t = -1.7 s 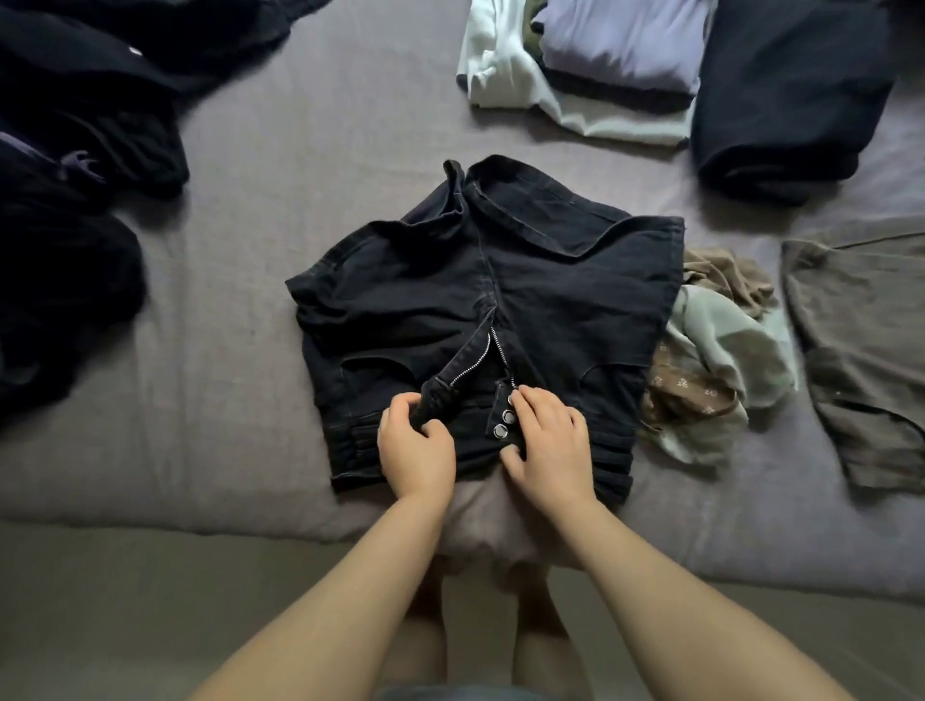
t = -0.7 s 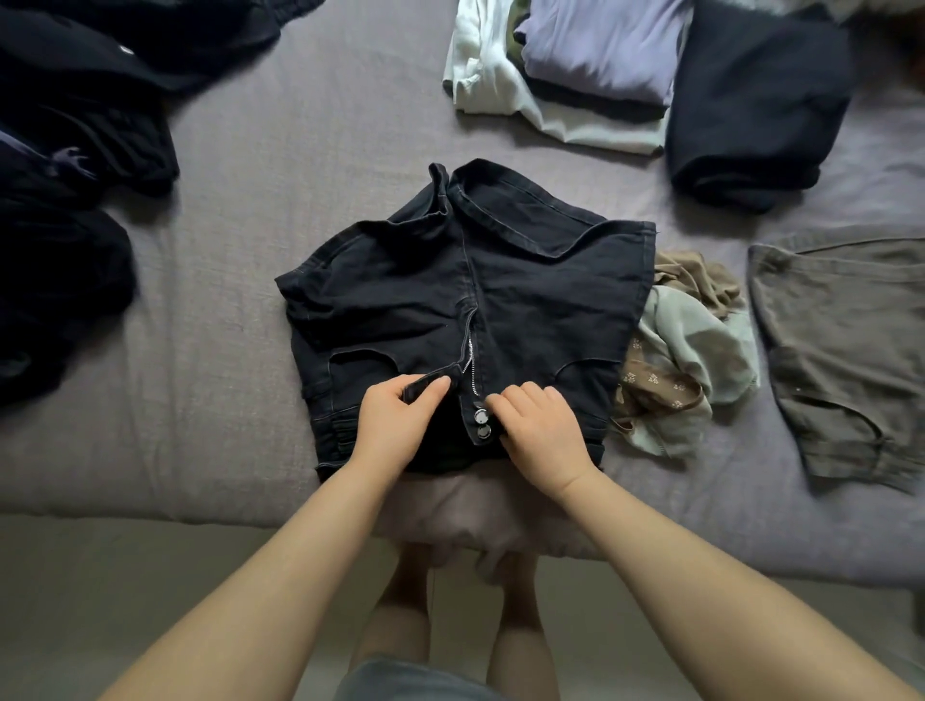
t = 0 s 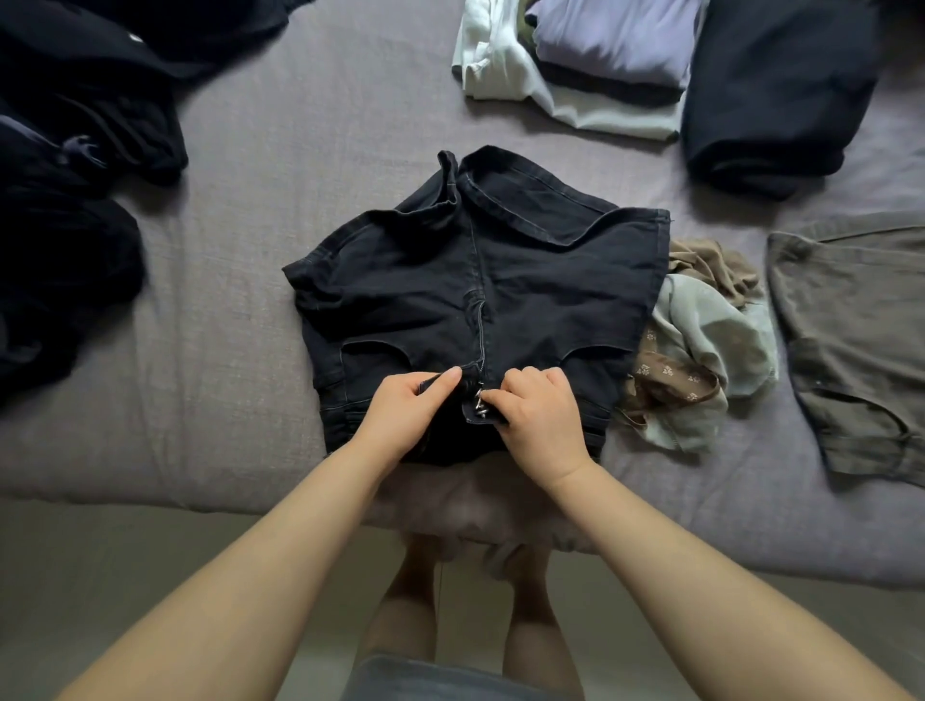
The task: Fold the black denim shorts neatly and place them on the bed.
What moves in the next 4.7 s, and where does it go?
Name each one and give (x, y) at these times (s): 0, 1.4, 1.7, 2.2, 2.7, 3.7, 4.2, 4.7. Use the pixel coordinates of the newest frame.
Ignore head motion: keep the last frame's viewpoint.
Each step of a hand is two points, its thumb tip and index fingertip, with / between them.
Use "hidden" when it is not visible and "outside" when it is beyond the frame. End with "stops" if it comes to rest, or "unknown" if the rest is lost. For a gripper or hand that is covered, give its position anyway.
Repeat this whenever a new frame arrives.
black denim shorts: (476, 304) (469, 310) (470, 306) (469, 311) (463, 308) (465, 310) (466, 315) (463, 318)
left hand: (457, 367)/(461, 397) (450, 382)/(459, 370) (443, 398)/(454, 391) (434, 381)/(451, 393) (433, 399)/(444, 381) (424, 407)/(432, 400) (443, 406)/(454, 395) (438, 405)/(442, 399)
right hand: (497, 405)/(490, 395) (475, 389)/(455, 361) (493, 403)/(483, 377) (471, 387)/(461, 392) (457, 401)/(423, 364) (459, 408)/(467, 406) (453, 402)/(461, 395) (453, 409)/(442, 389)

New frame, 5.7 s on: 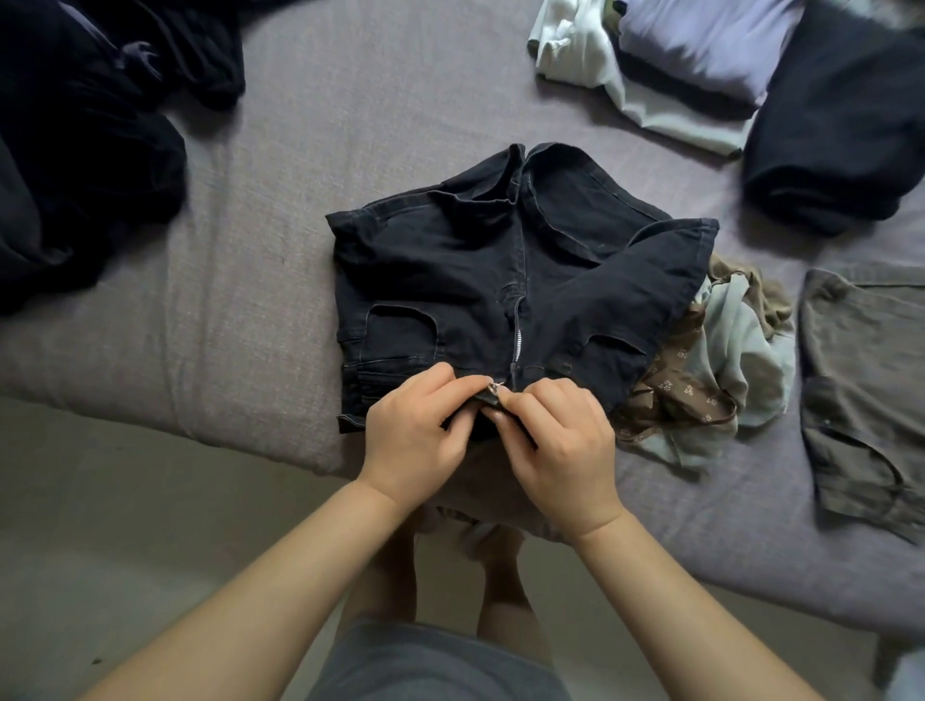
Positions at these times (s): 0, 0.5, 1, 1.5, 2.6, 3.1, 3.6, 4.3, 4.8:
black denim shorts: (516, 293) (519, 299) (513, 295) (514, 288) (512, 285) (515, 295) (512, 302) (517, 308) (508, 314)
left hand: (467, 395)/(483, 375) (500, 311)/(510, 279) (480, 328)/(488, 279) (504, 338)/(485, 280) (474, 319)/(498, 280) (485, 309)/(501, 276) (492, 317)/(501, 277) (399, 367)/(358, 325) (323, 382)/(316, 361)
right hand: (498, 397)/(507, 396) (526, 347)/(512, 342) (505, 315)/(502, 308) (503, 310)/(498, 311) (503, 307)/(501, 306) (506, 324)/(504, 327) (500, 361)/(500, 362) (566, 413)/(599, 394) (595, 413)/(604, 418)

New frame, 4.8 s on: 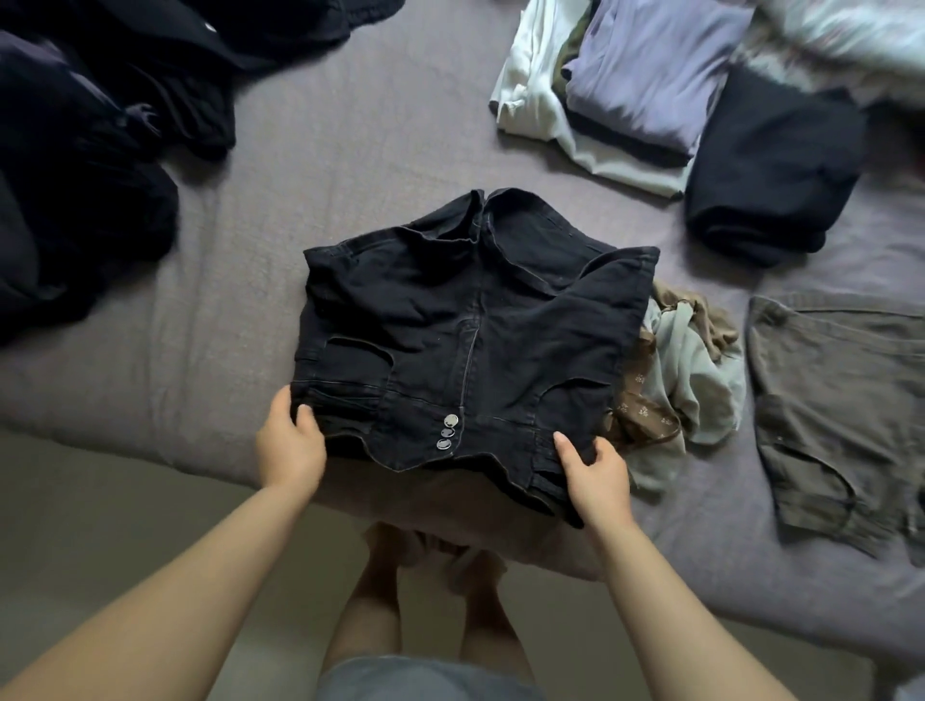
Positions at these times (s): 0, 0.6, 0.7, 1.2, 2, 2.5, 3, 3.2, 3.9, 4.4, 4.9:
black denim shorts: (474, 340) (409, 357) (411, 351) (454, 307) (482, 303) (475, 329) (482, 354) (477, 359) (468, 372) stops
left hand: (299, 406)/(294, 387) (245, 273)/(254, 254) (250, 267)/(261, 245) (373, 134)/(374, 121) (351, 149)/(348, 141) (326, 306)/(338, 291) (288, 388)/(304, 376) (316, 376)/(311, 359) (307, 365)/(314, 368) (297, 358)/(278, 348) (437, 351)/(435, 301)
right hand: (558, 432)/(568, 437) (403, 243)/(442, 195) (413, 264)/(456, 211) (549, 283)/(566, 300) (639, 291)/(641, 299) (649, 316)/(643, 300) (677, 313)/(670, 303) (603, 327)/(575, 364) (509, 429)/(527, 401) (586, 455)/(596, 468) (512, 353)/(536, 318)

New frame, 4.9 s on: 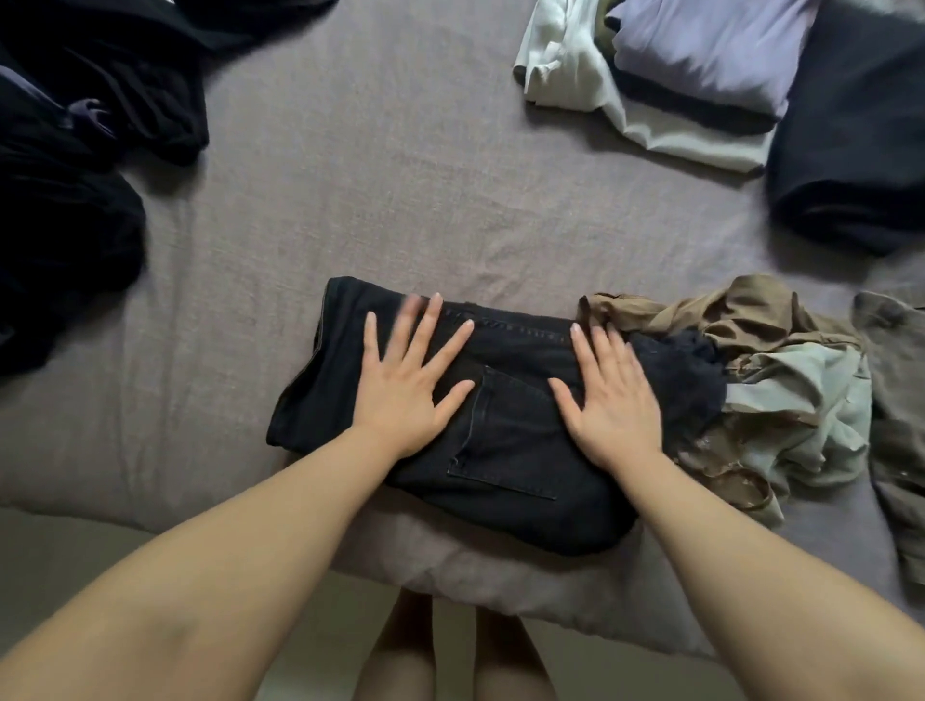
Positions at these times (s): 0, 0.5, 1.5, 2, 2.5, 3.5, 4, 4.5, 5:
black denim shorts: (499, 412) (498, 417) (486, 378) (422, 131) (492, 409) (506, 382) (509, 379) (919, 100) outside
left hand: (464, 380)/(458, 320) (385, 422)/(375, 346) (408, 407)/(402, 420) (300, 199)/(308, 218) (414, 431)/(408, 394) (494, 397)/(456, 329) (463, 334)/(447, 353) (830, 117)/(771, 108) outside
right hand: (556, 378)/(582, 331) (661, 382)/(716, 341) (495, 264)/(528, 284) (592, 210)/(603, 251) (513, 454)/(540, 443) (525, 388)/(549, 340) (563, 387)/(569, 438) outside outside

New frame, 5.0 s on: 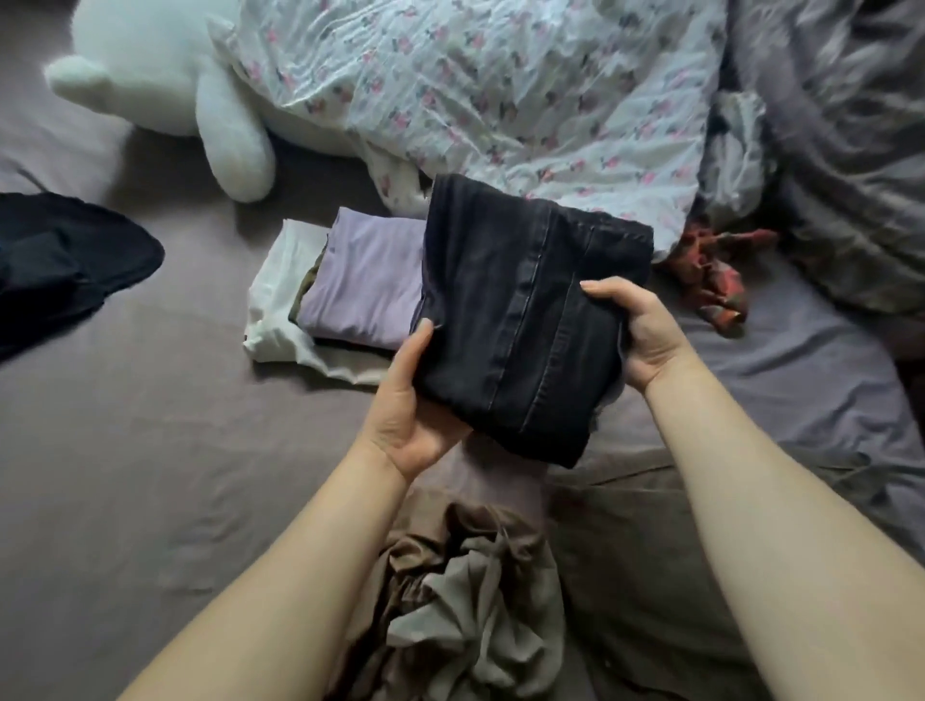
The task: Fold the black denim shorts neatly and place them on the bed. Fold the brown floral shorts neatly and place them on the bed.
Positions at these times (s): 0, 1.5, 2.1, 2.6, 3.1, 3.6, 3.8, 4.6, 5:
black denim shorts: (528, 315) (525, 338) stops
brown floral shorts: (455, 600) (416, 633) outside outside outside outside outside (96, 659) (91, 686)
left hand: (431, 322)/(485, 324) (398, 633)/(390, 599) (399, 689)/(419, 645) (41, 629)/(66, 639) outside/(44, 640) (61, 681)/(81, 685) (86, 628)/(104, 659) (154, 642)/(151, 658) outside
right hand: (583, 290)/(555, 294) (457, 610)/(483, 577) (435, 645)/(433, 629) outside/(131, 664) (139, 642)/(97, 649) (211, 690)/(198, 658) (259, 559)/(277, 512) (262, 625)/(240, 644) (395, 658)/(386, 674)

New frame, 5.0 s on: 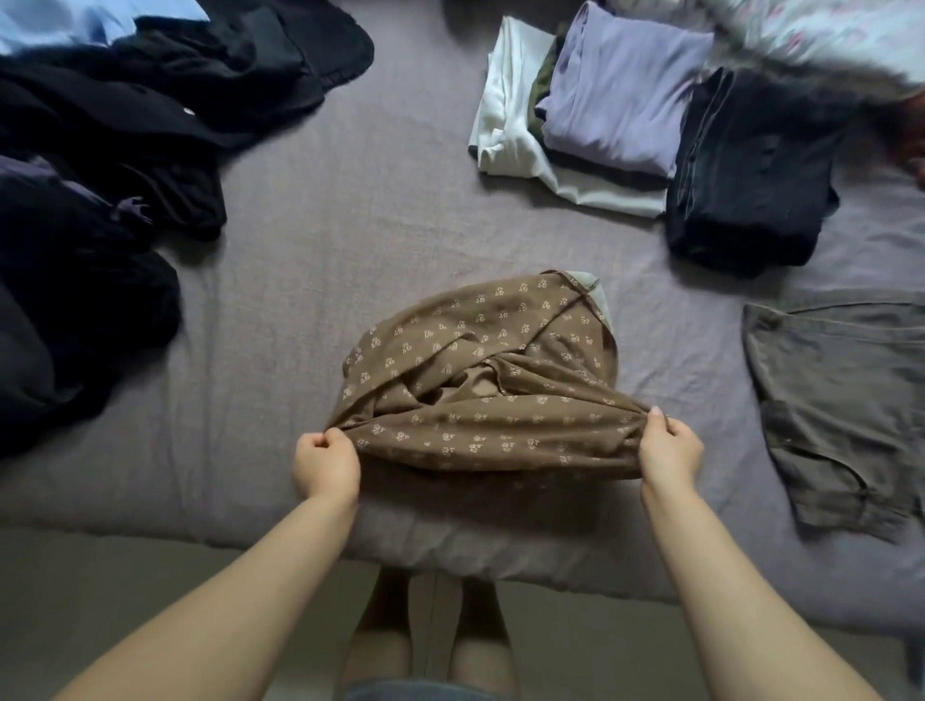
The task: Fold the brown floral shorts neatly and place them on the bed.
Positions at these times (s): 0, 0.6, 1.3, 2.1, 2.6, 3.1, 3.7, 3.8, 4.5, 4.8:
brown floral shorts: (488, 387) (486, 394) (487, 410) (489, 414) (546, 406) (558, 405) (541, 395) (524, 400) (501, 350) (499, 344)
left hand: (324, 437)/(335, 446) (455, 495)/(458, 439) (425, 507)/(425, 494) (618, 508)/(602, 473) (468, 546)/(447, 470) (478, 335)/(434, 345) (378, 319)/(391, 314) (381, 372)/(397, 376) (397, 199)/(380, 178) (377, 307)/(334, 313)
right hand: (655, 412)/(638, 425) (511, 436)/(513, 425) (524, 429)/(530, 432) (617, 430)/(606, 416) (790, 382)/(770, 357) (801, 387)/(763, 357) (736, 354)/(706, 338) (683, 410)/(677, 404) (613, 223)/(618, 221) (630, 336)/(643, 350)

